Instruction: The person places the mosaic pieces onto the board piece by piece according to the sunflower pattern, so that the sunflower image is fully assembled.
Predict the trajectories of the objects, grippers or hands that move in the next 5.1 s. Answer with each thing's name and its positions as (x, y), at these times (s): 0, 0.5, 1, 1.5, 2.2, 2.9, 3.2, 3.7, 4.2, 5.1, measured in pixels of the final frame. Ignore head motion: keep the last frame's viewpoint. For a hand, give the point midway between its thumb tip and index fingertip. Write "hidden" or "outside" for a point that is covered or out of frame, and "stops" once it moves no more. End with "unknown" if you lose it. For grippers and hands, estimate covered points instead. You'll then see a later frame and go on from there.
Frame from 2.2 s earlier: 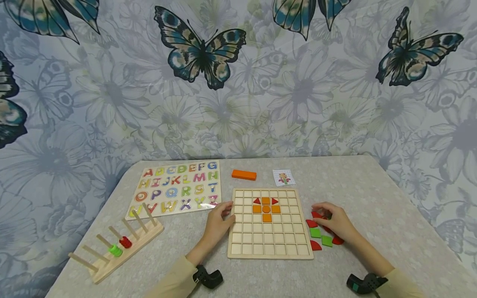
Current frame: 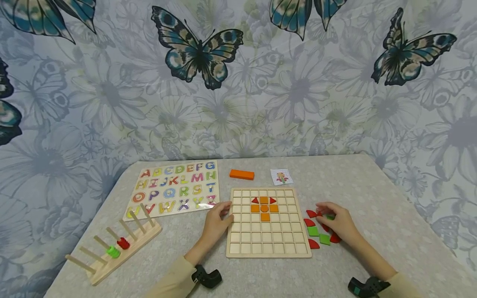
red triangle tile: (320, 214) (288, 213) (274, 217) stops
red triangle tile: hidden (335, 211) (335, 211) (335, 211) (335, 211) (335, 211) (335, 210) (332, 209) (303, 204) (257, 215)
right hand: (309, 212) (278, 211) (266, 214) (267, 214) (284, 209) (326, 207) (328, 207) (324, 207) (295, 204) (248, 215)

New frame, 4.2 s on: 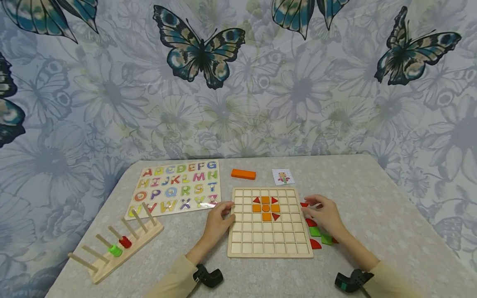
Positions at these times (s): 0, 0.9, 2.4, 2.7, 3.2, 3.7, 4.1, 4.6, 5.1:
red triangle tile: (305, 204) (258, 215) stops
green square tile: (315, 232) (315, 232) (315, 232) (315, 232) (315, 232) (312, 228) (298, 225) (273, 224) (269, 226)
right hand: (297, 204) (249, 215) (286, 215) (303, 222) (306, 229) (304, 226) (290, 222) (264, 221) (260, 224)

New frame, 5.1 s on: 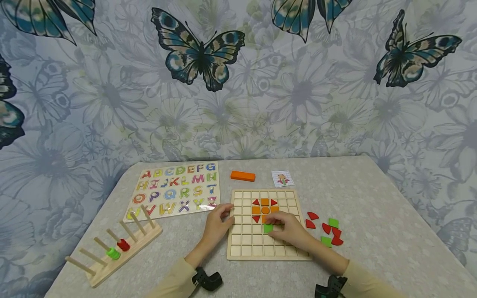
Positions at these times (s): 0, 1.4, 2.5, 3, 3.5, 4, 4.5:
green square tile: (334, 223) hidden (335, 221) (332, 219) (299, 220) (273, 231) (267, 239)
right hand: (259, 226) (297, 217) (328, 217) (324, 215) (291, 217) (264, 228) (260, 238)

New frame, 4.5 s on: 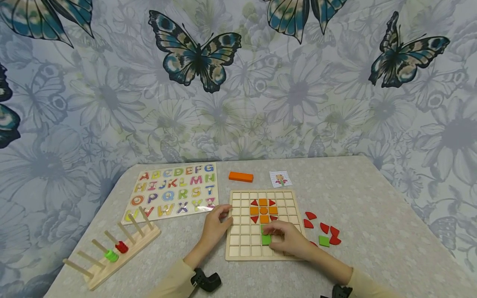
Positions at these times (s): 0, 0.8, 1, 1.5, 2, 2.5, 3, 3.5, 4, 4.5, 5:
green square tile: (324, 241) (324, 241) (324, 241) (324, 241) (324, 241) (325, 241) (323, 238) (300, 239) (280, 243) (268, 248) (268, 249)
right hand: (259, 238) (259, 238) (262, 234) (282, 230) (306, 231) (313, 238) (311, 235) (290, 236) (270, 241) (258, 246) (257, 248)

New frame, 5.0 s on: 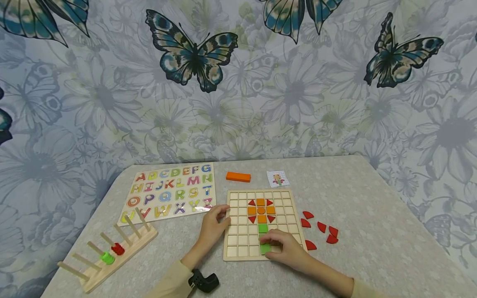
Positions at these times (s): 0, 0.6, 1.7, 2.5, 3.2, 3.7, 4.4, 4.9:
red quarter-circle tile: (306, 223) (306, 223) (305, 223) (305, 222) (294, 220) (275, 229) stops
right hand: (255, 247) (259, 240) (295, 219) (297, 219) (287, 218) (267, 226) (266, 226) (269, 222)

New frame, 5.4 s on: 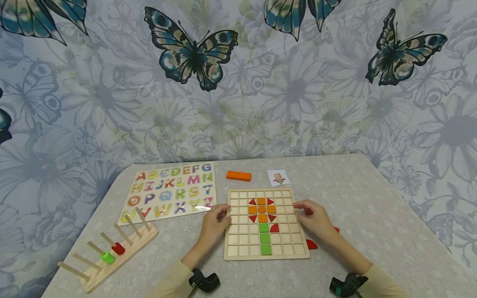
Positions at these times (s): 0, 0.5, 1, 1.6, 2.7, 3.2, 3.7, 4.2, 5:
red quarter-circle tile: (309, 211) (309, 211) (308, 211) (291, 219) (284, 227) stops
right hand: (289, 210) (298, 208) (297, 208) (279, 214) (272, 224) (285, 219) (313, 223) (311, 223) (308, 224)

